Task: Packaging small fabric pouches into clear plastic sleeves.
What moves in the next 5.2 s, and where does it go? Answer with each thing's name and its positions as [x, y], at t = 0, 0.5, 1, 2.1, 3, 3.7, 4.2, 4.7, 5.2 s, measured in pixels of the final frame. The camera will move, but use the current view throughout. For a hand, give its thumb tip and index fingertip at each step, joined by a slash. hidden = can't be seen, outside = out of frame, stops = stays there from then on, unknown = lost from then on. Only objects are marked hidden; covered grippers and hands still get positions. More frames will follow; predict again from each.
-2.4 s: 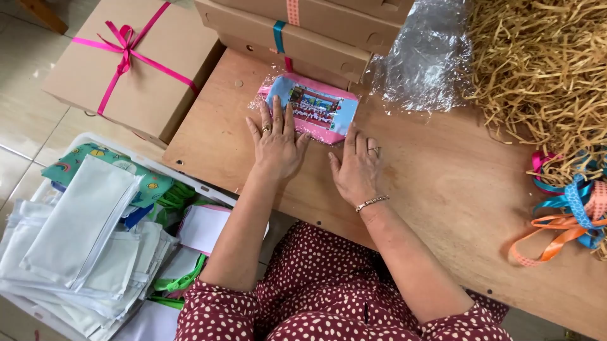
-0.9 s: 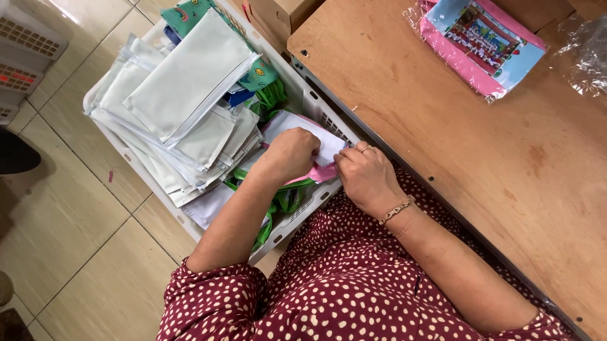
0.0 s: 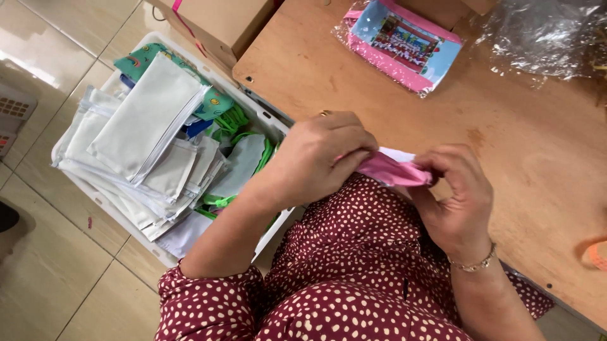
pink and blue zip pouch with white lining: [391, 169] [562, 172] [546, 172] [573, 174] [571, 189] [603, 218] outside outside [598, 239]
left hand: [372, 152]/[376, 150] [492, 202]/[503, 181] [542, 184]/[493, 130] [529, 154]/[544, 151] [488, 165]/[492, 156] [544, 172]/[524, 159] [543, 166]/[530, 179] [591, 212]/[549, 148] [539, 191]/[558, 174]
right hand: [404, 170]/[416, 162] [504, 226]/[514, 216] [514, 208]/[511, 203] [509, 176]/[524, 164] [536, 186]/[549, 185] [550, 214]/[571, 205] outside/[590, 231] [571, 220]/[558, 228] [581, 224]/[578, 218]

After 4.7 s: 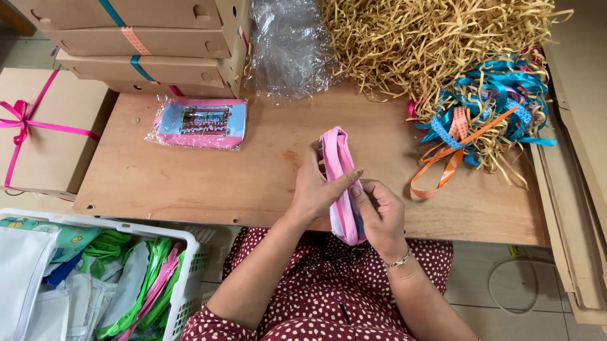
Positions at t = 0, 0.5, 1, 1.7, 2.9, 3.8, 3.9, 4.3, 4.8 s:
pink and blue zip pouch with white lining: [342, 187] [357, 190] [360, 202] [352, 224] [365, 222] [352, 215] [353, 215] [358, 217] [361, 215]
left hand: [357, 171]/[324, 142] [339, 172]/[342, 154] [338, 164]/[349, 172] [342, 160]/[349, 178] [339, 177]/[337, 182] [364, 201]/[345, 172] [362, 202]/[346, 172] [340, 205]/[350, 178] [337, 213]/[352, 193]
right hand: [351, 183]/[349, 193] [392, 176]/[389, 173] [379, 177]/[375, 174] [369, 176]/[370, 188] [366, 182]/[367, 193] [376, 178]/[375, 188] [376, 176]/[376, 187] [386, 179]/[384, 189] [393, 183]/[392, 195]

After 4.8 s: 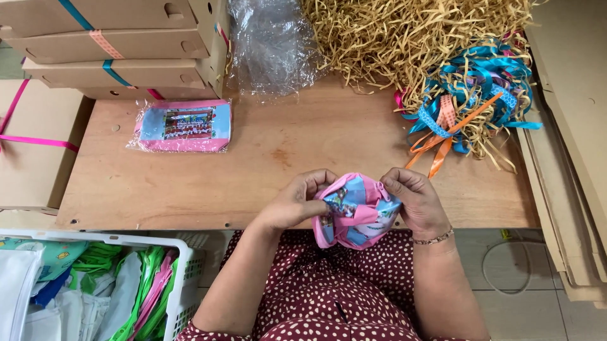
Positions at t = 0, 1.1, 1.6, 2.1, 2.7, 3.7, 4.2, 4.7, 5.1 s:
pink and blue zip pouch with white lining: [354, 211] [352, 202] [339, 211] [330, 216] [333, 216] [349, 203] [363, 209] [367, 195] [368, 202]
left hand: [330, 211]/[344, 190] [355, 197]/[350, 185] [352, 203]/[348, 190] [339, 221]/[339, 207] [347, 183]/[337, 199] [359, 201]/[344, 179] [355, 189]/[348, 188] [354, 205]/[350, 186] [347, 189]/[341, 181]
right hand: [384, 177]/[384, 189] [383, 173]/[382, 181] [362, 174]/[365, 185] [367, 189]/[374, 201] [366, 169]/[364, 174] [354, 210]/[359, 199] [374, 182]/[371, 184] [388, 190]/[394, 183] [385, 207]/[397, 204]

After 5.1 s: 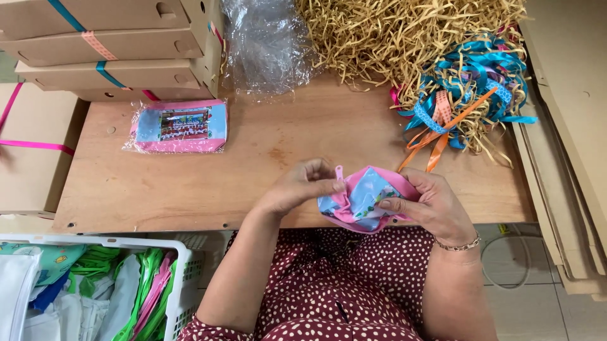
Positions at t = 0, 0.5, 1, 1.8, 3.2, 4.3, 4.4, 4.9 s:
pink and blue zip pouch with white lining: [366, 199] [367, 210] [358, 199] [353, 194] [352, 207] [348, 214] [345, 212] [340, 189]
left hand: [344, 186]/[339, 178] [350, 223]/[346, 218] [352, 200]/[352, 193] [343, 217]/[344, 197] [356, 220]/[355, 207] [345, 225]/[349, 197] [340, 223]/[345, 197] [334, 180]/[332, 176]
right hand: [383, 203]/[395, 200] [373, 211]/[387, 208] [371, 190]/[380, 184] [367, 183]/[380, 180] [367, 191]/[372, 185] [363, 189]/[367, 188] [359, 190]/[363, 187] [359, 161]/[362, 161]

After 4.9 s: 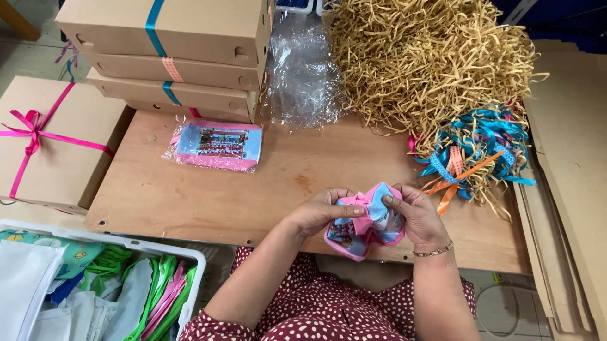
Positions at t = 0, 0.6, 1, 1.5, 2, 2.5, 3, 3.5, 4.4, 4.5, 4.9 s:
pink and blue zip pouch with white lining: [365, 221] [362, 178] [364, 184] [361, 182] [362, 188] [364, 182] [358, 165] [360, 173] [372, 190] [371, 190] [368, 181]
left hand: [365, 212]/[361, 208] [363, 190]/[359, 176] [366, 197]/[358, 192] [362, 174]/[352, 171] [357, 181]/[352, 172] [345, 159]/[346, 166] [345, 161]/[345, 167] [340, 178]/[341, 172] [366, 186]/[353, 170] [375, 199]/[356, 170] [365, 182]/[348, 186]
right hand: [382, 198]/[384, 198] [373, 160]/[380, 161] [372, 166]/[381, 169] [388, 152]/[381, 168] [395, 157]/[385, 166] [388, 168]/[395, 172] [386, 169]/[382, 174] [407, 168]/[393, 166] [364, 182]/[366, 172] [364, 181]/[364, 173] [363, 176]/[365, 164]

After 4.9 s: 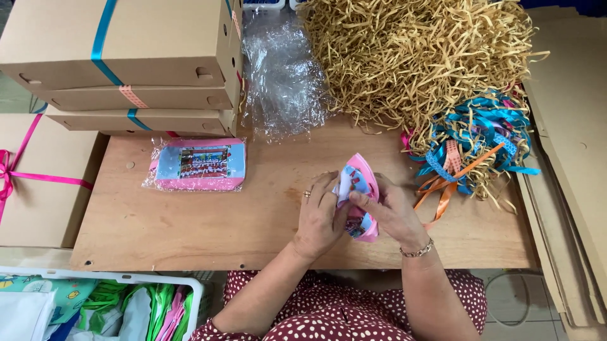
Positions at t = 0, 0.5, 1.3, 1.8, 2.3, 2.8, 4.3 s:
pink and blue zip pouch with white lining: [358, 197] [339, 206] [358, 228] [353, 217] [363, 226] [360, 232] [346, 182]
left hand: [354, 200]/[336, 205] [321, 189]/[312, 202] [351, 195]/[341, 201] [342, 229]/[346, 206] [347, 194]/[347, 203] [344, 189]/[345, 200] [325, 171]/[319, 177]
right hand: [352, 193]/[353, 177] [355, 201]/[351, 193] [383, 198]/[376, 193] [379, 187]/[377, 205] [373, 196]/[367, 194] [375, 188]/[368, 204] [394, 174]/[385, 161]

